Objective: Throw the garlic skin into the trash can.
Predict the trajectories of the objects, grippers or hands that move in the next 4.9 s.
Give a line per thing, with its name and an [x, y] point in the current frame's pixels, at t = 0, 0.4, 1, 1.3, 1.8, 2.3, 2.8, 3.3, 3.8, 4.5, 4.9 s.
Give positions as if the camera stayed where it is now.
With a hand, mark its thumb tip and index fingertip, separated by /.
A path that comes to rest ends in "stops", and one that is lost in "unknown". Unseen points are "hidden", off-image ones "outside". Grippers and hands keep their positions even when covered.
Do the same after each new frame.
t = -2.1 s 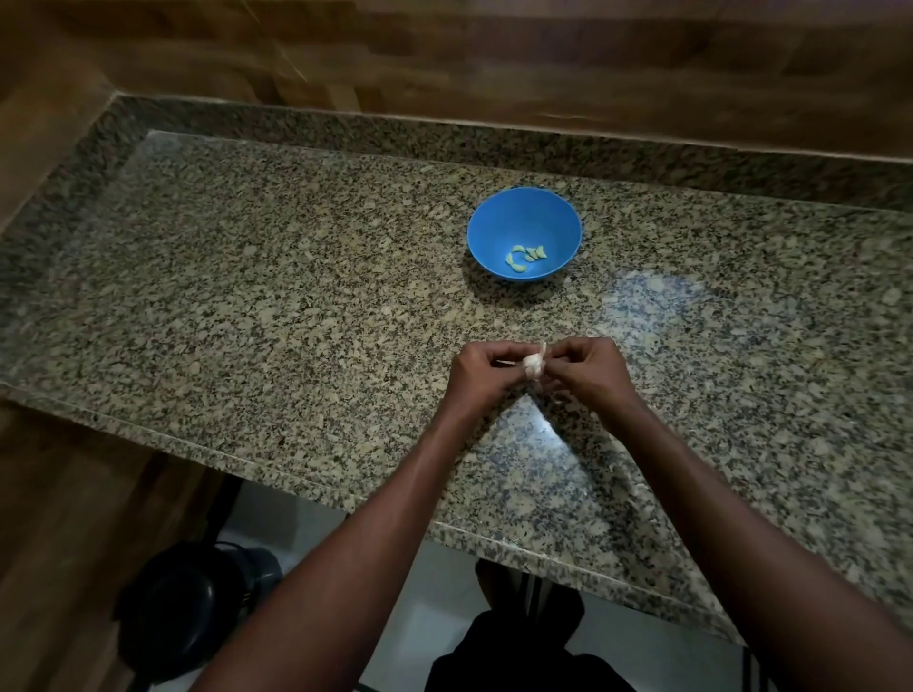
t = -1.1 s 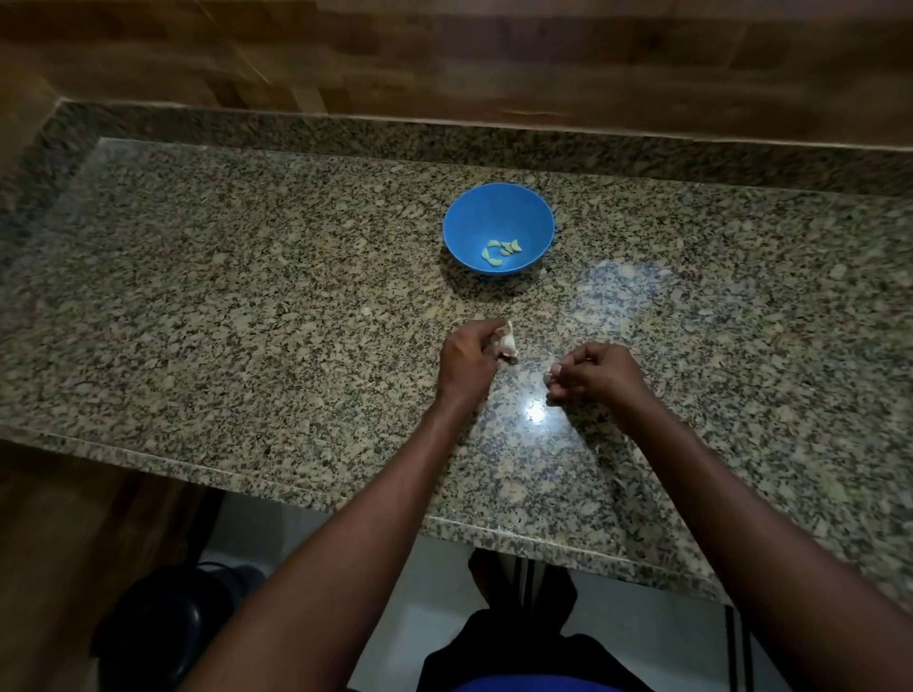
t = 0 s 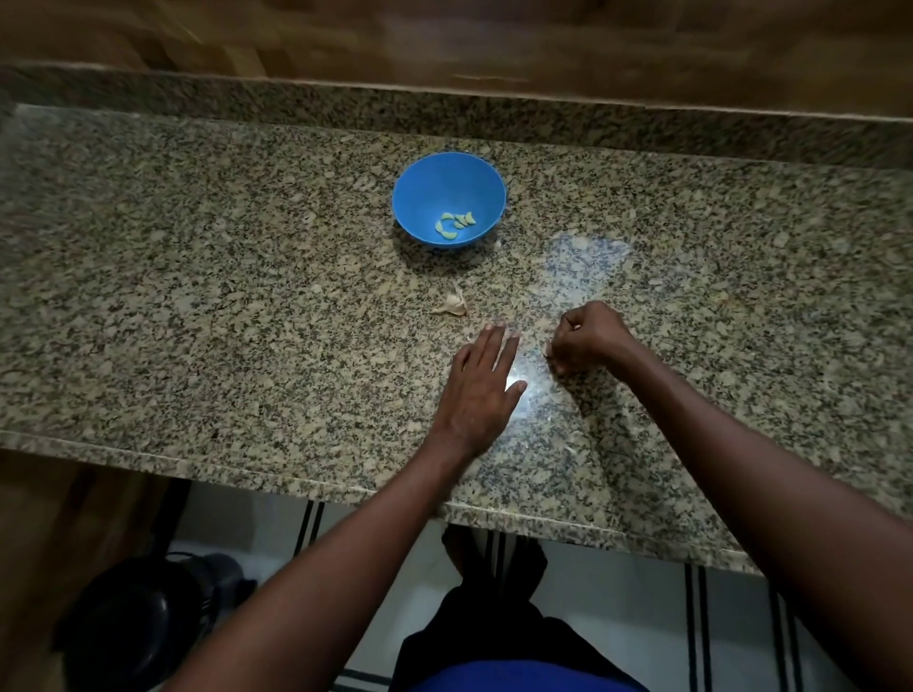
garlic clove: [551, 350] [549, 353] [548, 358] [547, 360] [552, 358] [557, 356] [563, 354] [567, 342] [566, 342] [579, 336] [563, 351]
left hand: [521, 379]/[509, 333] [519, 379]/[507, 333] [519, 380]/[508, 333] [520, 381]/[508, 334] [520, 382]/[509, 334] [522, 381]/[511, 332] [558, 354]/[555, 343] [565, 342]/[562, 335] [553, 345]/[560, 346] [567, 338]/[570, 332] [559, 354]/[558, 346]
right hand: [554, 352]/[558, 353] [552, 354]/[555, 348] [555, 357]/[559, 354] [551, 359]/[559, 356] [560, 370]/[556, 363] [552, 361]/[550, 358] [562, 358]/[562, 361] [573, 347]/[572, 351] [577, 344]/[578, 345] [587, 348]/[606, 351] [586, 363]/[576, 361]

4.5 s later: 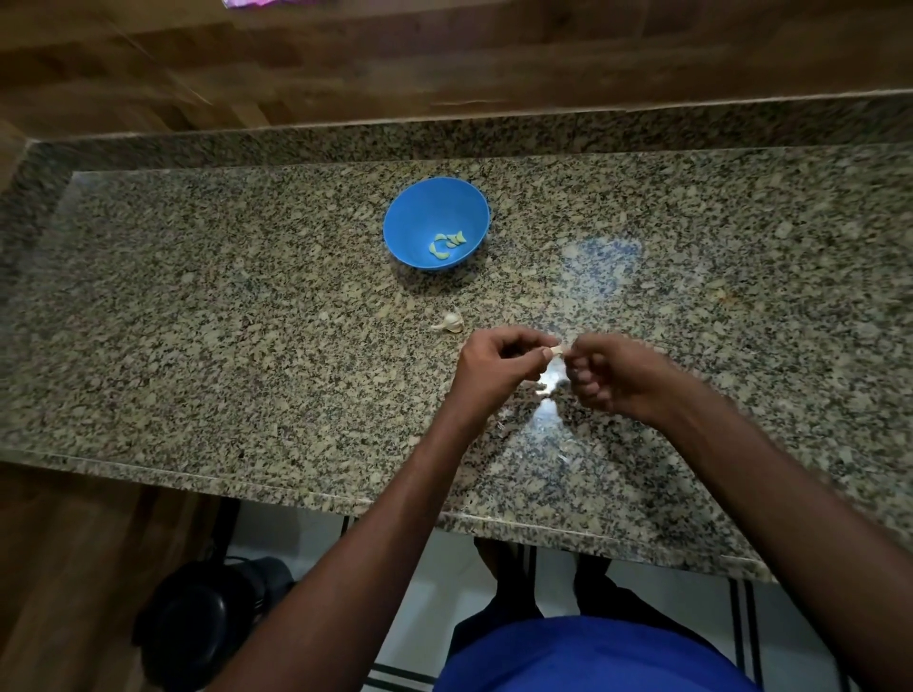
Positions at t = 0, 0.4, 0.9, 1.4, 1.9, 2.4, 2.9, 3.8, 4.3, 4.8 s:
garlic clove: [556, 350] [546, 364] [558, 376] [551, 374] [553, 375] [560, 380] [567, 380] [552, 388] [573, 384] [570, 379]
left hand: [544, 353]/[547, 347] [540, 367]/[540, 360] [554, 386]/[545, 373] [552, 384]/[542, 372] [542, 379]/[552, 360] [550, 379]/[548, 374] [557, 385]/[559, 376] [540, 394]/[538, 389] [554, 386]/[559, 380] [558, 385]/[560, 372]
right hand: [567, 360]/[583, 364] [571, 374]/[561, 373] [563, 377]/[560, 379] [562, 381]/[564, 379] [564, 381]/[568, 393] [568, 381]/[568, 395] [575, 389]/[573, 410] [567, 404]/[573, 416] [581, 393]/[591, 390] [578, 392]/[589, 391]

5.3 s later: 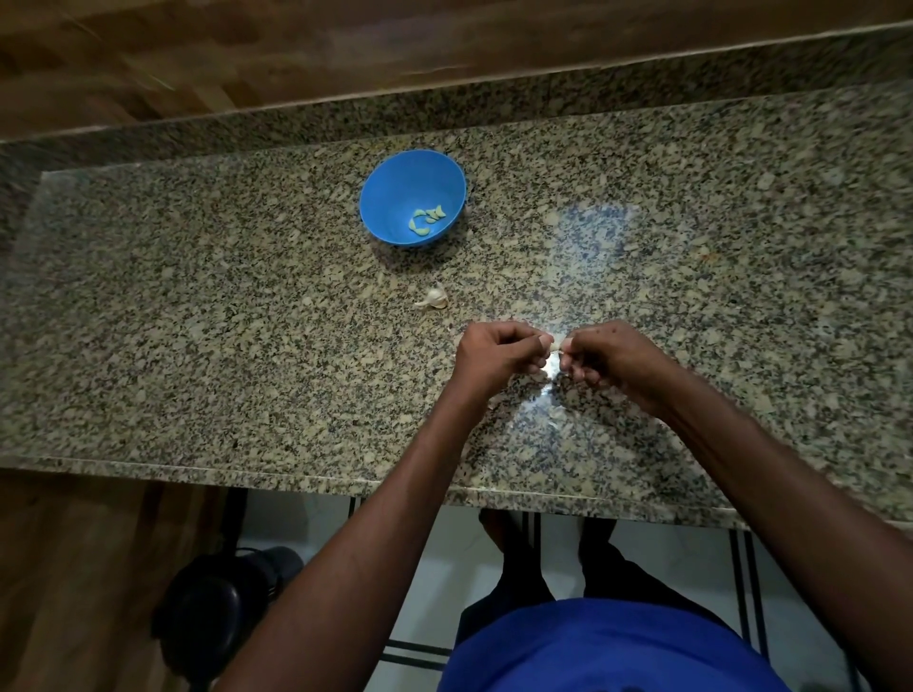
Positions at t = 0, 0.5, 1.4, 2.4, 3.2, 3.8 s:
garlic clove: [555, 344] [524, 330] [526, 313] stops
garlic skin: hidden hidden [558, 365] hidden hidden [491, 416]
garlic skin: hidden [570, 362] [588, 353] [555, 351] hidden hidden
left hand: [541, 343]/[540, 348] [523, 338]/[522, 328] [550, 363]/[552, 343] [503, 372]/[511, 379] [548, 416]/[549, 425] [483, 424]/[487, 424]
right hand: [565, 343]/[565, 365] [569, 359]/[581, 376] [581, 363]/[579, 357] [555, 358]/[550, 361] [621, 370]/[610, 375] [580, 411]/[566, 407]

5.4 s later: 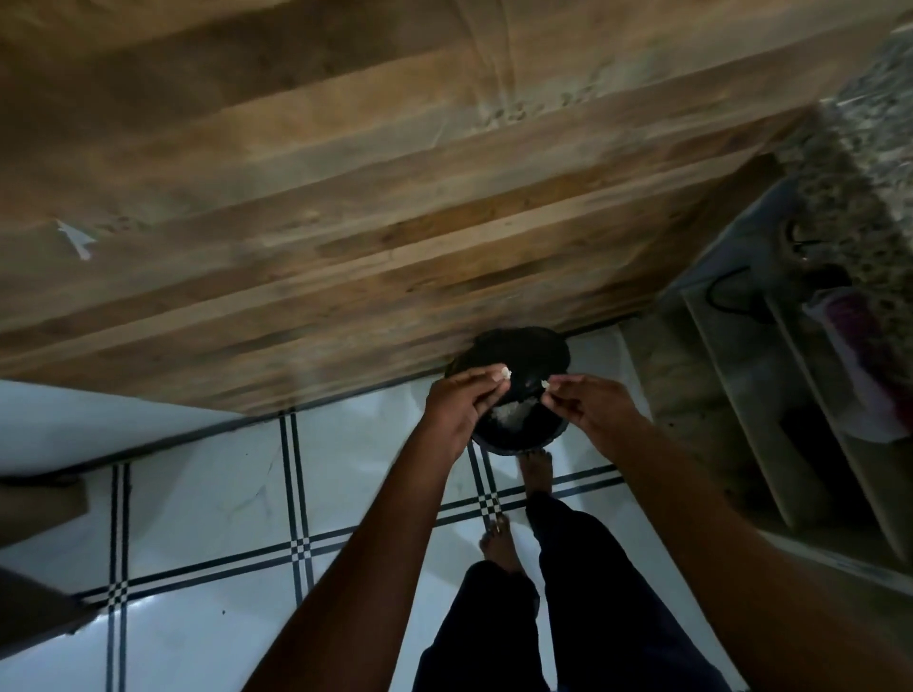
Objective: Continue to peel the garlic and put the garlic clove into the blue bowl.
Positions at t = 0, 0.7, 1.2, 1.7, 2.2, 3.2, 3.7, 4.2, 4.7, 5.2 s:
left hand: [500, 384]/[502, 373] [495, 400]/[504, 401] [502, 403]/[504, 400] [520, 396]/[522, 396] [800, 460]/[832, 464] outside outside outside outside outside
right hand: [550, 388]/[549, 384] [529, 389]/[540, 391] [530, 407]/[533, 410] [546, 393]/[543, 395] outside outside outside outside outside outside

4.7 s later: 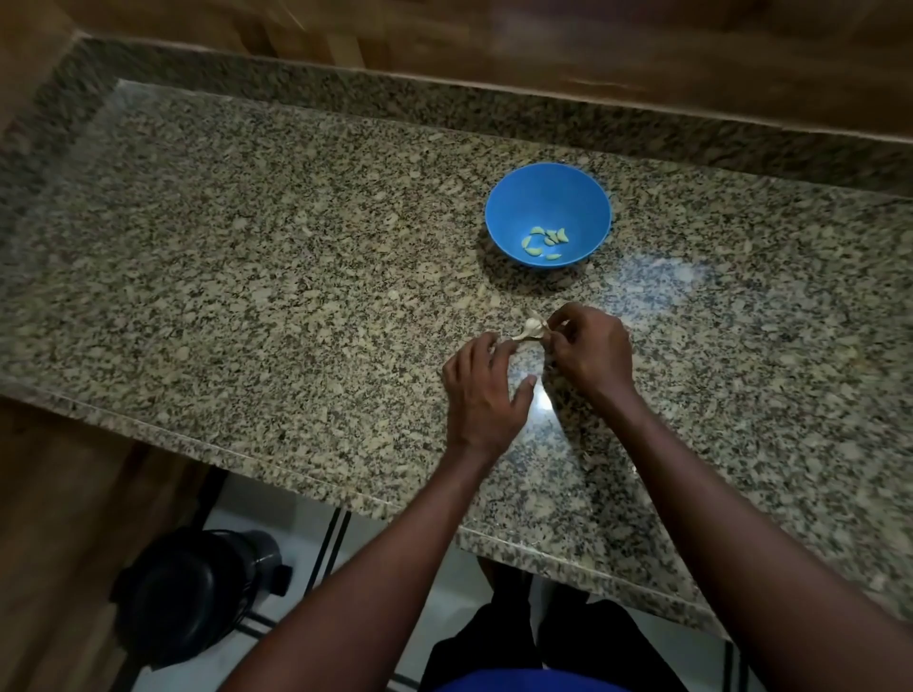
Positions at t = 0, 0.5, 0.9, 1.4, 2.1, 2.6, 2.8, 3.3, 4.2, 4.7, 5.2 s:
garlic bulb: [534, 328] [563, 343] [592, 341] [616, 348] [564, 330] [548, 345] stops
garlic clove: hidden hidden hidden [635, 344] [650, 365] [647, 396] [648, 402] [650, 402] [650, 410] stops
left hand: [527, 372]/[510, 348] [559, 347]/[563, 326] [590, 348]/[582, 334] [614, 351]/[609, 334] [549, 338]/[558, 319] [638, 403]/[640, 389] [647, 404]/[647, 401] [613, 402]/[620, 396] [578, 387]/[589, 380] [601, 422]/[578, 370] [577, 403]/[589, 372]
right hand: [550, 332]/[550, 330] [588, 350]/[579, 358] [614, 343]/[612, 339] [637, 347]/[634, 351] [652, 368]/[652, 371] [652, 391]/[641, 393] [653, 404]/[645, 406] [655, 410]/[656, 406] [661, 409]/[658, 407] [646, 408]/[651, 401] [662, 412]/[667, 412]

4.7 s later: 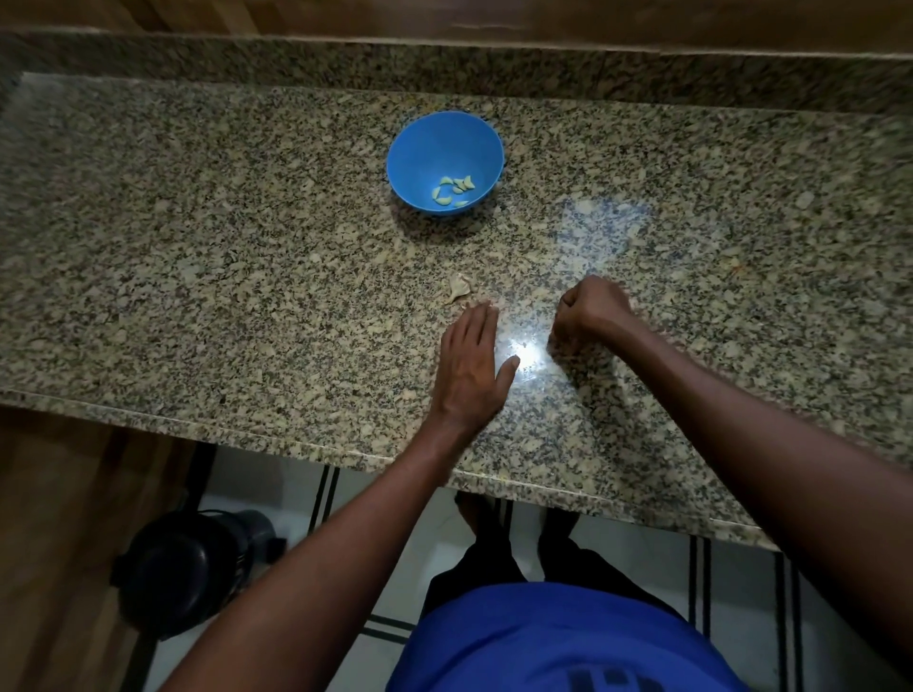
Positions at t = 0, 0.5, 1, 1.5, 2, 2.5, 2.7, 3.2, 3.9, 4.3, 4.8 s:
garlic clove: [557, 335] [558, 335] [556, 338] [552, 336] [546, 333] [558, 325] [561, 320] [565, 322] [554, 315] [541, 319] [549, 326]
left hand: [512, 351]/[488, 307] [487, 336]/[496, 306] [493, 351]/[486, 309] [498, 346]/[498, 317] [542, 333]/[536, 329] [555, 328]/[557, 315] [555, 325]/[552, 316] [557, 330]/[554, 321] [546, 323]/[555, 320] [537, 326]/[549, 317] [543, 331]/[539, 325]
right hand: [553, 335]/[558, 328] [564, 335]/[569, 335] [561, 338]/[566, 336] [563, 334]/[562, 332] [547, 340]/[552, 342] [566, 325]/[568, 326] [566, 320]/[566, 319] [573, 330]/[577, 319] [562, 320]/[572, 320] [574, 334]/[577, 348] [559, 327]/[565, 327]

